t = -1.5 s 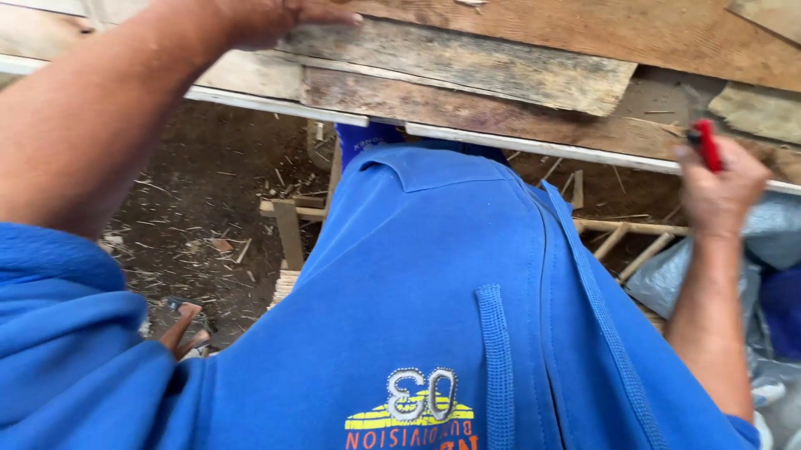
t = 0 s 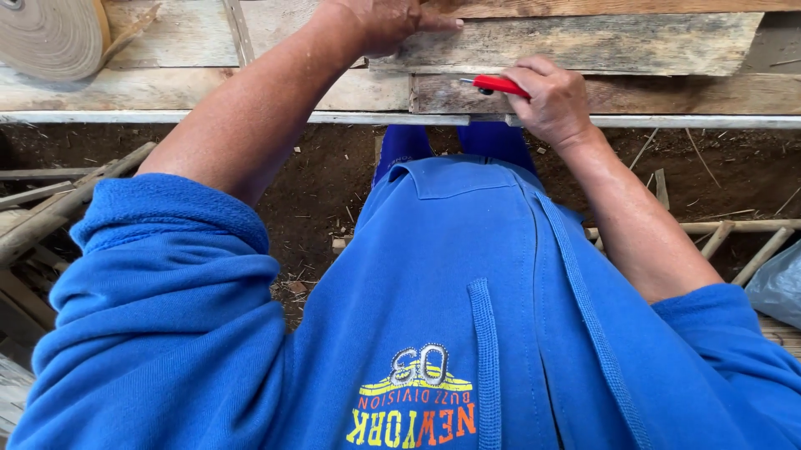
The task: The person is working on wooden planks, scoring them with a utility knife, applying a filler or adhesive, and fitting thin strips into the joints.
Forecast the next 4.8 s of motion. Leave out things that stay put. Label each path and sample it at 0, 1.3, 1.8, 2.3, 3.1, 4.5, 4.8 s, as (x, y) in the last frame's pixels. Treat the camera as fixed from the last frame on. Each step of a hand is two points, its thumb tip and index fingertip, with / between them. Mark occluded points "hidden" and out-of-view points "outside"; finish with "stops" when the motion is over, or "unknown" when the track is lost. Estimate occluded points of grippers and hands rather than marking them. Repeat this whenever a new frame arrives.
red utility knife: (496, 85) (446, 80) hidden hidden outside (687, 37) (702, 43)
gray weathered wood veneer strip: (569, 45) (569, 45) (569, 45) (569, 45) (543, 48) (535, 55) (531, 58)
left hand: (393, 27)/(455, 21) (389, 51)/(457, 19) (398, 59)/(467, 19) (386, 43)/(441, 33) (374, 55)/(382, 5) (377, 60)/(360, 34) (376, 62)/(358, 35)
right hand: (498, 85)/(503, 72) (469, 69)/(485, 82) unknown

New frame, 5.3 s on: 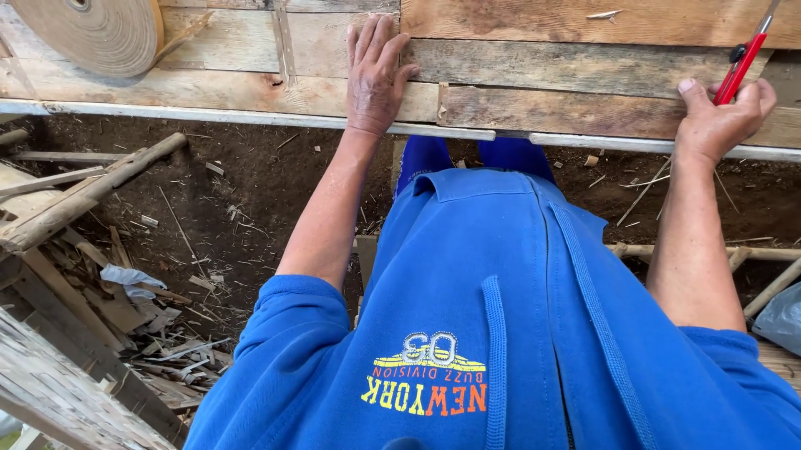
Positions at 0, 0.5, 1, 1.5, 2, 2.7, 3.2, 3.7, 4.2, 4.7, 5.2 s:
red utility knife: (743, 63) (739, 60) (740, 53) (738, 54) (745, 38) outside hidden hidden hidden hidden hidden
gray weathered wood veneer strip: (578, 69) (596, 65) (597, 60) (598, 63) (570, 70) stops
large roll of brown paper tape: (83, 13) (83, 13) (83, 13) (83, 13) (83, 13) (83, 13) (83, 13) (83, 13) outside outside outside
left hand: (417, 62)/(407, 35) (427, 66)/(433, 38) (433, 63)/(440, 30) (432, 60)/(443, 30) (429, 57)/(438, 24) (342, 69)/(326, 46) (309, 77)/(289, 58) (98, 48)/(44, 66) (73, 28)/(58, 28) (32, 28)/(41, 20) outside
right hand: (687, 76)/(727, 85) (686, 75)/(719, 84) (687, 73)/(717, 83) (690, 69)/(717, 88) (715, 51)/(721, 72) outside unknown

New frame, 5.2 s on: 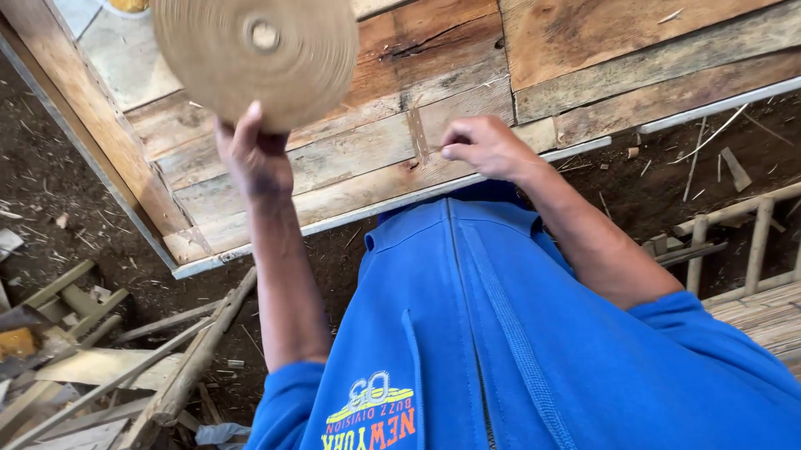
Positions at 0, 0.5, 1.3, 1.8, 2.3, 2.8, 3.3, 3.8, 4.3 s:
large roll of brown paper tape: (258, 37) outside outside hidden hidden hidden outside stops
strip of perforated brown paper tape: hidden (467, 79) (477, 96) (500, 85) (499, 75) (467, 79) (433, 88) (437, 105) hidden
left hand: (255, 102)/(227, 90) outside outside (421, 1)/outside outside outside outside/(443, 8) outside/(423, 9) (420, 1)/(423, 13)
right hand: (443, 154)/(440, 151) (542, 112)/(541, 109) (530, 159)/(532, 157) (530, 158)/(533, 157) (531, 156)/(531, 153) (488, 189)/(482, 186) (586, 26)/(587, 15) outside outside

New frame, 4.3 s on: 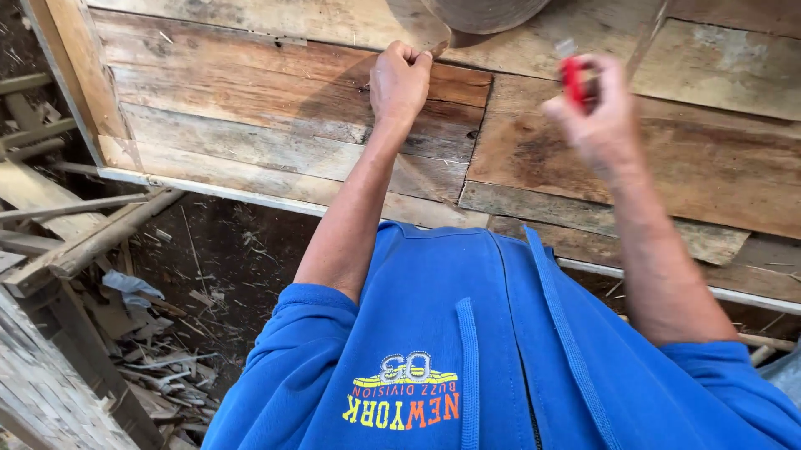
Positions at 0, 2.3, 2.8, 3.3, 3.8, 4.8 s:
red utility knife: (572, 79) (684, 29) (684, 29) hidden hidden hidden
strip of perforated brown paper tape: hidden (422, 169) (315, 174) (272, 251) (331, 228) (330, 182)
clear plastic cup with yellow sponge: hidden hidden hidden hidden (305, 82) (311, 120)
left hand: (426, 55)/(421, 70) (423, 125)/(414, 129) (354, 101)/(361, 107) outside (286, 98)/(289, 63) (317, 135)/(281, 78)
right hand: (548, 107)/(577, 65) (525, 78)/(513, 65) (352, 165)/(361, 160) (289, 255)/(280, 248) (356, 214)/(358, 208) (320, 119)/(320, 119)

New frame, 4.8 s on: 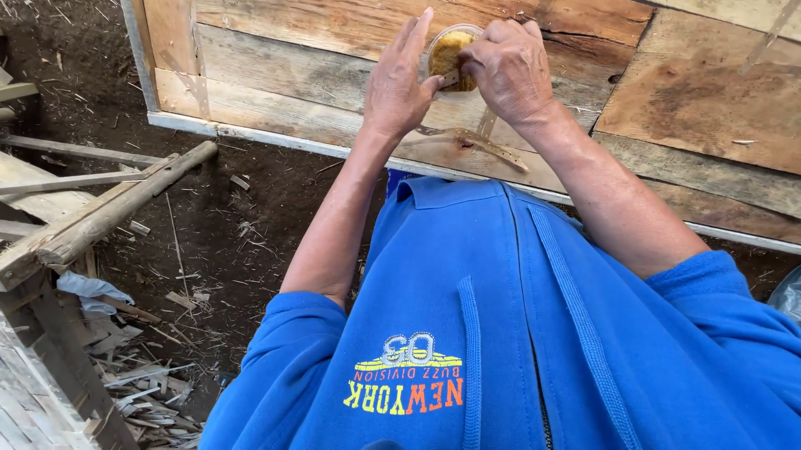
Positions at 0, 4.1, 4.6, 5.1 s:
strip of perforated brown paper tape: (461, 135) (599, 202) (684, 186) (634, 140)
left hand: (441, 83)/(425, 9) (560, 234)/(560, 227) (576, 231)/(572, 235) (541, 243)/(539, 244)

